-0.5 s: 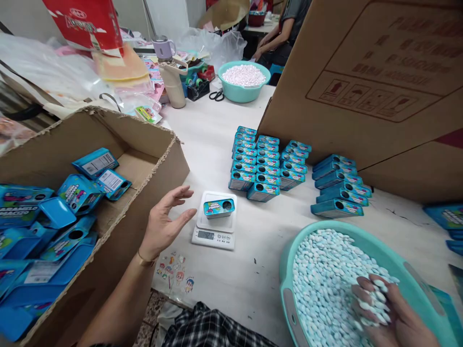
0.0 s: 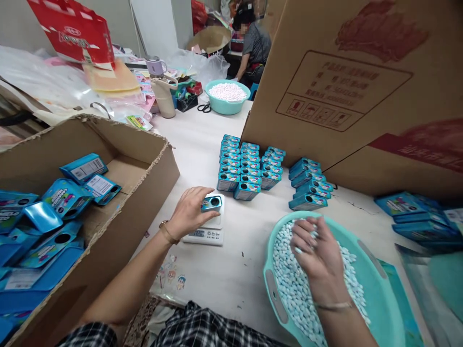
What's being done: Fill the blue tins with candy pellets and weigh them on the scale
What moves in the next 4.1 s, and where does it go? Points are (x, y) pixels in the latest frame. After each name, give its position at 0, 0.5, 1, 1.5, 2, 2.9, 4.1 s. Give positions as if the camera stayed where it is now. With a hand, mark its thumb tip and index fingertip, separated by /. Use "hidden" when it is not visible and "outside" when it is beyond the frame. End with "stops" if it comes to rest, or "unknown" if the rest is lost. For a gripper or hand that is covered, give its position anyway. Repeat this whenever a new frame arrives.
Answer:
handful of candy pellets: (310, 237) (223, 189) (233, 183) (322, 223) (253, 200) (226, 193) (239, 189)
left hand: (218, 212)/(216, 192) (219, 209)/(219, 196) (219, 209)/(218, 198) (183, 210)/(180, 194) (198, 207)/(199, 202) (199, 200)/(202, 196) (212, 191)/(215, 188)
right hand: (318, 215)/(317, 225) (232, 165)/(224, 180) (239, 165)/(233, 179) (326, 205)/(328, 218) (262, 183)/(256, 192) (239, 169)/(230, 182) (252, 171)/(244, 180)

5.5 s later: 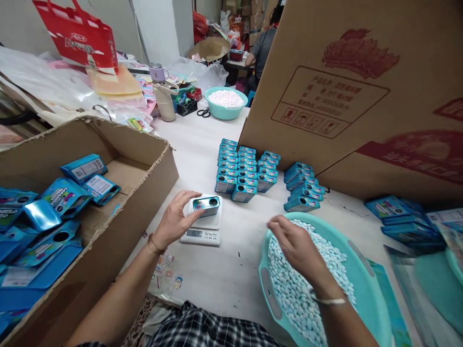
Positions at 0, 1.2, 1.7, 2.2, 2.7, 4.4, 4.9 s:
blue candy tin: (205, 205) (206, 205) (218, 208) (274, 195) (272, 194) (266, 190) (266, 190)
blue candy tin: hidden hidden hidden hidden hidden (68, 175) (74, 185)
left hand: (203, 208)/(204, 196) (202, 209)/(202, 194) (219, 203)/(221, 190) (283, 186)/(274, 186) (293, 178)/(285, 174) (98, 192)/(93, 184) (75, 195)/(66, 189)
right hand: (270, 224)/(270, 233) (269, 203)/(265, 197) (322, 245)/(311, 245) (415, 304)/(391, 294) (417, 316)/(390, 303) unknown

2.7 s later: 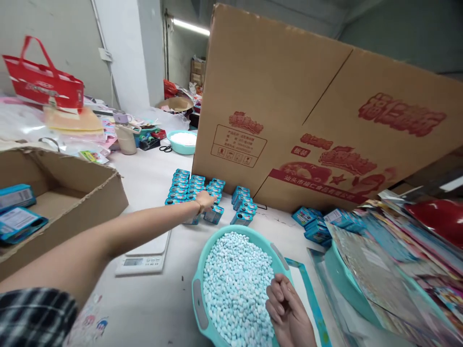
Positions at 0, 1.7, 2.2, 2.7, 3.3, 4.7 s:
blue candy tin: hidden outside outside (13, 176) (144, 266) (136, 274)
blue candy tin: hidden hidden hidden hidden (169, 287) (124, 298)
left hand: (224, 197)/(221, 195) (17, 225)/(14, 217) outside outside (151, 302)/(158, 295) (120, 307)/(119, 277)

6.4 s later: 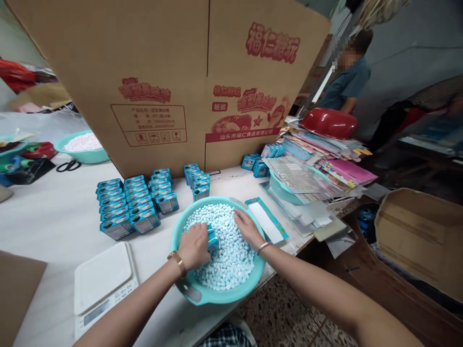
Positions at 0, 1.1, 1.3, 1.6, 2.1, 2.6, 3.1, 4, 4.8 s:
blue candy tin: (210, 231) (204, 220) (203, 217) (202, 216) (201, 221) (203, 233) (208, 234) (205, 222) (206, 229)
blue candy tin: (212, 242) (206, 231) (205, 229) (203, 228) (203, 232) (203, 245) (210, 245) (206, 234) (205, 244)
left hand: (204, 253)/(208, 234) (207, 240)/(204, 215) (207, 241)/(203, 216) (205, 240)/(201, 216) (204, 245)/(200, 218) (201, 252)/(203, 228) (208, 250)/(206, 225) (206, 245)/(203, 218) (215, 255)/(206, 222)
right hand: (235, 215)/(232, 211) (210, 203)/(210, 205) (209, 202)/(208, 206) (211, 199)/(205, 207) (209, 204)/(202, 211) (226, 207)/(220, 210) (212, 212)/(211, 216) (213, 209)/(213, 214) (230, 208)/(218, 211)

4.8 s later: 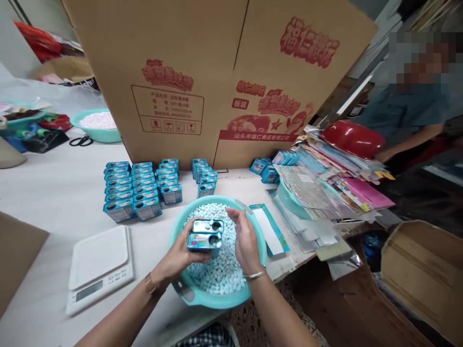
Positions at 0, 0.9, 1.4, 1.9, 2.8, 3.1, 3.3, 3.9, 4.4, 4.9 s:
blue candy tin: (208, 227) (176, 255) (77, 259) (82, 259) (82, 259) (85, 254) (90, 252) (69, 259) (64, 258) (64, 258)
blue candy tin: (205, 242) (160, 280) (66, 280) (7, 339) (127, 324) stops
handful of candy pellets: hidden hidden hidden hidden (216, 230) (126, 215) (85, 229) (110, 213) (201, 219) (157, 222)
left hand: (215, 256)/(209, 220) (158, 297)/(173, 242) (75, 286)/(68, 247) (24, 340)/(33, 298) (34, 308)/(2, 287) (88, 258)/(76, 238) (91, 255)/(85, 241) (75, 266)/(63, 246) outside (42, 284)/(53, 264)
right hand: (236, 210)/(223, 211) (235, 228)/(233, 227) (206, 245)/(209, 224) (208, 239)/(210, 237) (211, 218)/(218, 217) (122, 198)/(125, 208) (85, 197)/(87, 214) (105, 199)/(111, 209) (194, 212)/(203, 215) (151, 210)/(158, 217)

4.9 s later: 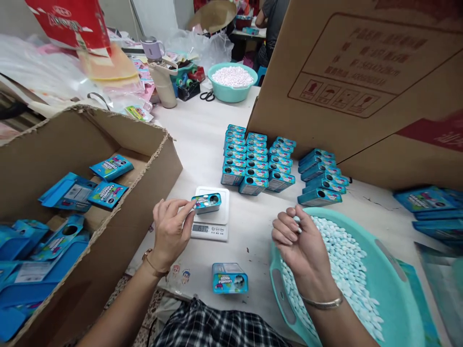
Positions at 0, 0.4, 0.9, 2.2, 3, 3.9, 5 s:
blue candy tin: (206, 203) (206, 203) (206, 203) (206, 203) (213, 203) (285, 194) (283, 192)
blue candy tin: (230, 280) (230, 280) (230, 280) (230, 280) (230, 280) (230, 280) (215, 205)
handful of candy pellets: (297, 222) (249, 195) hidden hidden hidden hidden (339, 264)
left hand: (192, 212)/(198, 201) (194, 210)/(204, 205) (204, 199)/(211, 194) (211, 194)/(210, 187) (217, 208)/(220, 187) (288, 187)/(280, 182) (217, 211)/(223, 200)
right hand: (293, 205)/(294, 214) (246, 181)/(245, 194) (206, 187)/(214, 195) (377, 250)/(375, 264) (398, 263)/(398, 278) outside/(454, 327) (345, 253)/(348, 251)

